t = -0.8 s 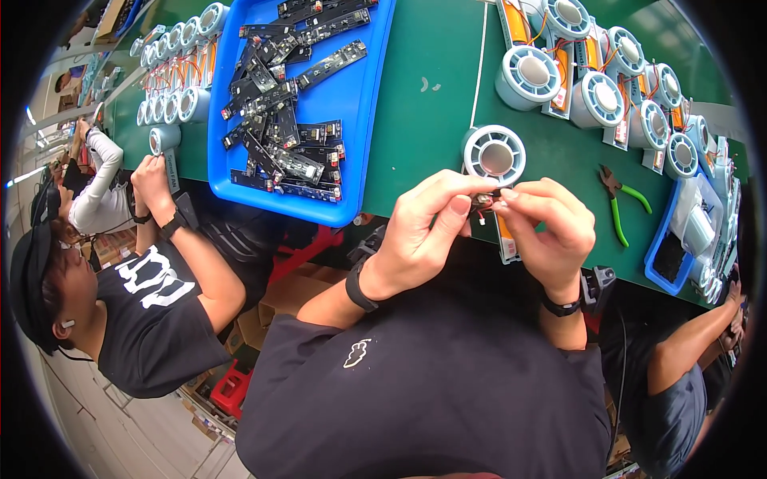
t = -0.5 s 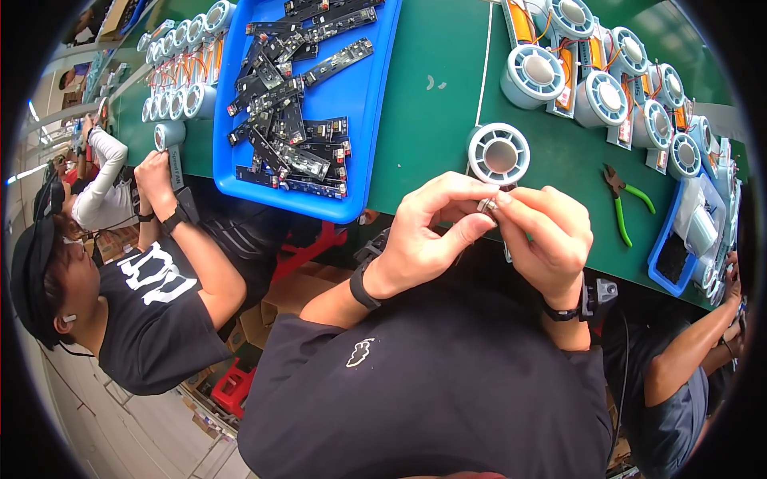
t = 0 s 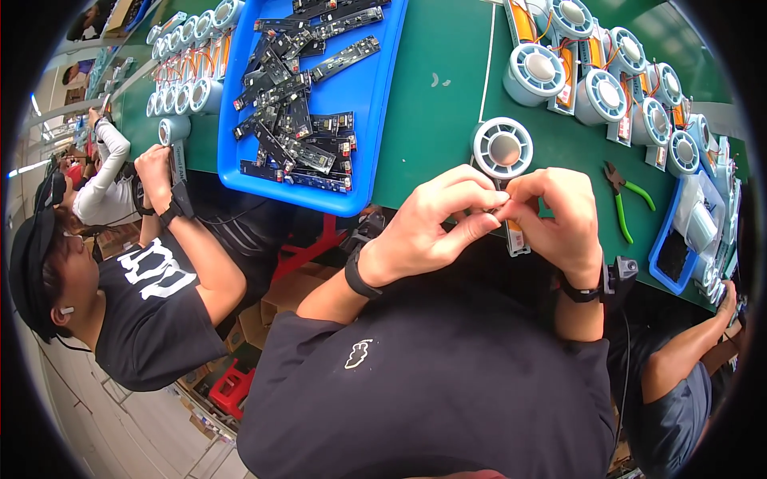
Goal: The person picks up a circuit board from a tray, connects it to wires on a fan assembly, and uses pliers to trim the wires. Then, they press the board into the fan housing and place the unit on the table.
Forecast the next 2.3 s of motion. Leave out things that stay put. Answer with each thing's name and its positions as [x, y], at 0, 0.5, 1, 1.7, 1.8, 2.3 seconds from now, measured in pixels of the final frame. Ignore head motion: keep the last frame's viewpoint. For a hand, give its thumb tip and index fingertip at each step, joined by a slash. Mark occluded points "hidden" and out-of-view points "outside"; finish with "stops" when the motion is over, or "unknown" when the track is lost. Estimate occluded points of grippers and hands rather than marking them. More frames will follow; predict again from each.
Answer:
small black circuit board: [489, 208] [469, 181] [461, 181] [482, 193] [487, 196] [495, 203]
left hand: [491, 222]/[503, 201] [474, 188]/[475, 166] [462, 190]/[461, 169] [478, 203]/[491, 168] [481, 210]/[496, 174] [490, 217]/[509, 183]
right hand: [504, 204]/[518, 199] [504, 214]/[507, 199] [516, 207]/[522, 199] [504, 190]/[497, 177] [507, 192]/[501, 181] [510, 204]/[509, 194]

